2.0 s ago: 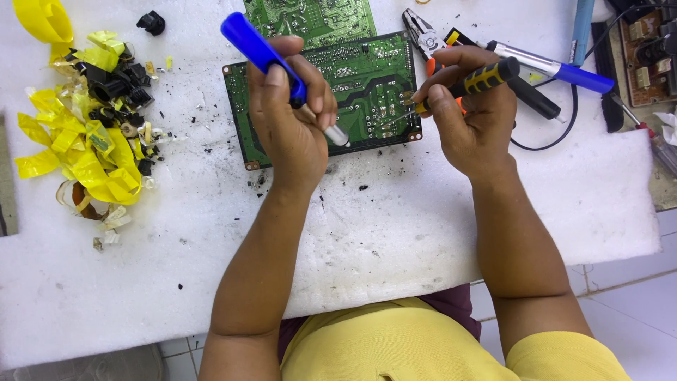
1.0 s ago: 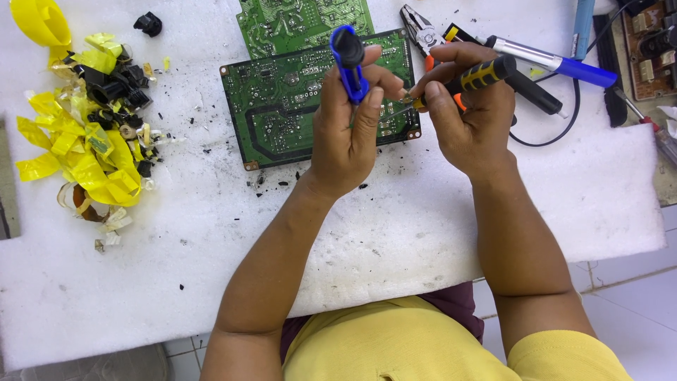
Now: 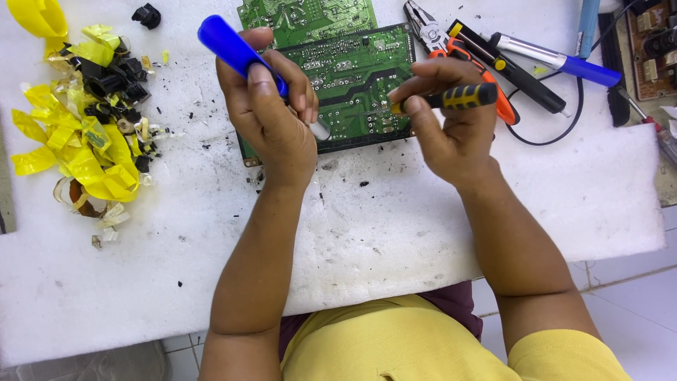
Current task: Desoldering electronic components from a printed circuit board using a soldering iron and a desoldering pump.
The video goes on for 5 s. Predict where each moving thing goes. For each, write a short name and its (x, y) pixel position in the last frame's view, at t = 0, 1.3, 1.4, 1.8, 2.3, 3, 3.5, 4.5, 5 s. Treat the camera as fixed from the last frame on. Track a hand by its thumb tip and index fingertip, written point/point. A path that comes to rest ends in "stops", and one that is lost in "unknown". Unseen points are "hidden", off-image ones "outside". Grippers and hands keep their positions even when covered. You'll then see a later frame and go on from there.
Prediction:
blue and silver desoldering pump: (270, 80) (348, 118) (384, 135) (385, 147) (415, 110) (513, 64) (484, 66) (454, 78) (440, 78)
black and yellow screwdriver: (436, 101) (416, 99) (410, 107) (406, 103) (359, 71) (316, 51) (322, 50) stops
left hand: (264, 68)/(274, 41) (343, 97)/(377, 99) (383, 107)/(393, 73) (428, 126)/(425, 83) (367, 80)/(359, 50) (326, 57)/(311, 35) (329, 58)/(316, 36) (337, 57)/(319, 42) (342, 54)/(301, 20)
right hand: (410, 98)/(418, 71) (397, 108)/(414, 62) (391, 116)/(399, 64) (390, 118)/(401, 62) (413, 117)/(408, 96) (628, 55)/(506, 75) (494, 57)/(473, 43) (445, 87)/(441, 64) (428, 83)/(425, 64)

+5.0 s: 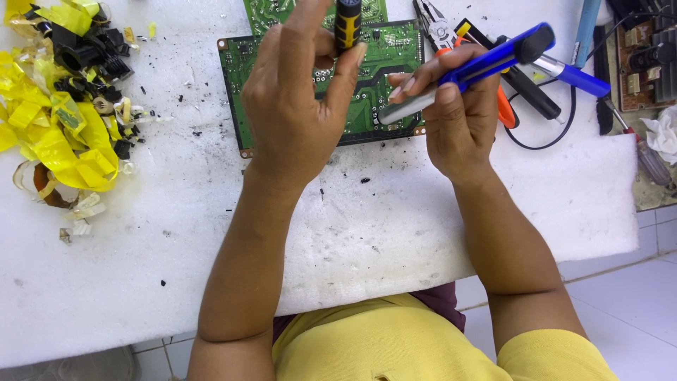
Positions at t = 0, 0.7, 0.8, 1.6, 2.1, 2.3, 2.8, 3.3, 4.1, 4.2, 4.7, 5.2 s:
blue and silver desoldering pump: (461, 77) (529, 62) (526, 63) (477, 75) (452, 110) (439, 130) (435, 111) (503, 62) (509, 63) (501, 67) (483, 74) (452, 98)
black and yellow screwdriver: (345, 42) (359, 53) (360, 52) (351, 49) (343, 47) (345, 48) (349, 50) (346, 50) (346, 57) (362, 66) (370, 69) (370, 70)
left hand: (360, 44)/(327, 2) (373, 53)/(359, 21) (371, 50)/(359, 20) (363, 47)/(352, 16) (358, 44)/(344, 11) (359, 45)/(346, 12) (356, 49)/(351, 11) (353, 49)/(346, 8) (362, 65)/(321, 12) (378, 75)/(342, 23) (385, 82)/(363, 29) (386, 83)/(363, 30)
right hand: (448, 82)/(447, 62) (623, 44)/(542, 58) (581, 39)/(537, 44) (501, 62)/(475, 56) (428, 116)/(433, 101) (415, 137)/(414, 128) (404, 123)/(410, 81) (600, 53)/(510, 42) (539, 42)/(520, 12) (525, 49)/(503, 21) (505, 59)/(477, 44) (425, 106)/(430, 71)

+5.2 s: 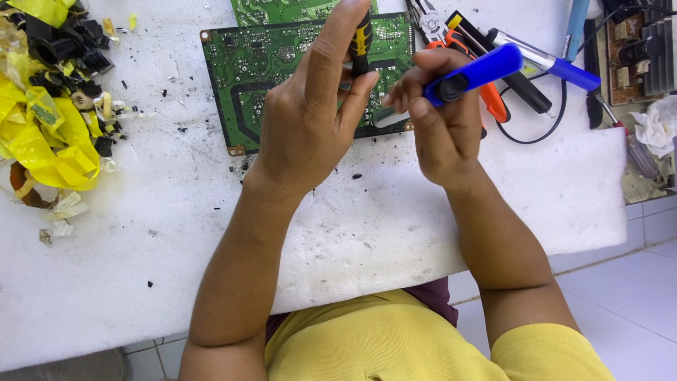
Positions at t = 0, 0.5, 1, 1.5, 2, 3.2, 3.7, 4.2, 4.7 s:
blue and silver desoldering pump: (444, 90) (473, 52) (515, 61) (486, 67) (483, 66) (464, 41) (515, 58) (501, 53) (477, 52)
black and yellow screwdriver: (360, 61) (350, 58) (341, 55) (341, 55) (343, 54) (335, 50) stops
left hand: (377, 75)/(352, 19) (364, 71)/(329, 12) (352, 60)/(340, 16) (353, 61)/(340, 15) (353, 61)/(341, 12) (348, 59)/(331, 3) (341, 55)/(324, 1) (344, 55)/(325, 1) (347, 56)/(329, 3)
right hand: (416, 99)/(421, 63) (482, 48)/(462, 22) (591, 47)/(506, 66) (499, 55)/(475, 64) (499, 55)/(472, 64) (473, 36)/(452, 17) (625, 57)/(504, 73) (526, 36)/(493, 50) (505, 38)/(463, 51)

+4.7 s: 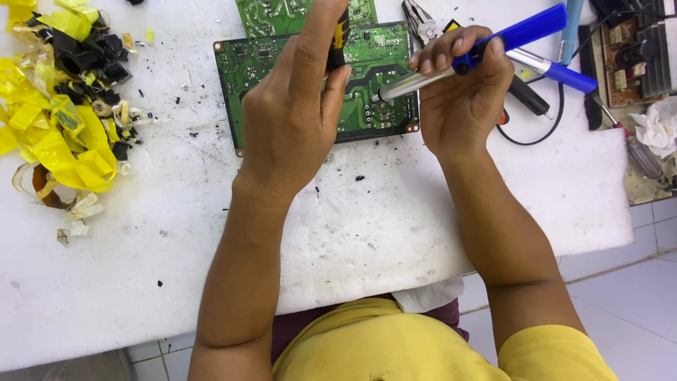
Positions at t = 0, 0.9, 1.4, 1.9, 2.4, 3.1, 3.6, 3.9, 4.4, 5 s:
blue and silver desoldering pump: (471, 56) (455, 43) (495, 51) (490, 48) (490, 58) (454, 65) (416, 60) (444, 47) (505, 60) (473, 63)
right hand: (496, 42)/(458, 55) (440, 51)/(431, 33) (598, 63)/(476, 66) (505, 33)/(479, 53) (520, 43)/(475, 59) (465, 62)/(429, 64) (409, 71)/(392, 52) (464, 37)/(440, 24) (595, 49)/(496, 67) (499, 50)/(462, 59)

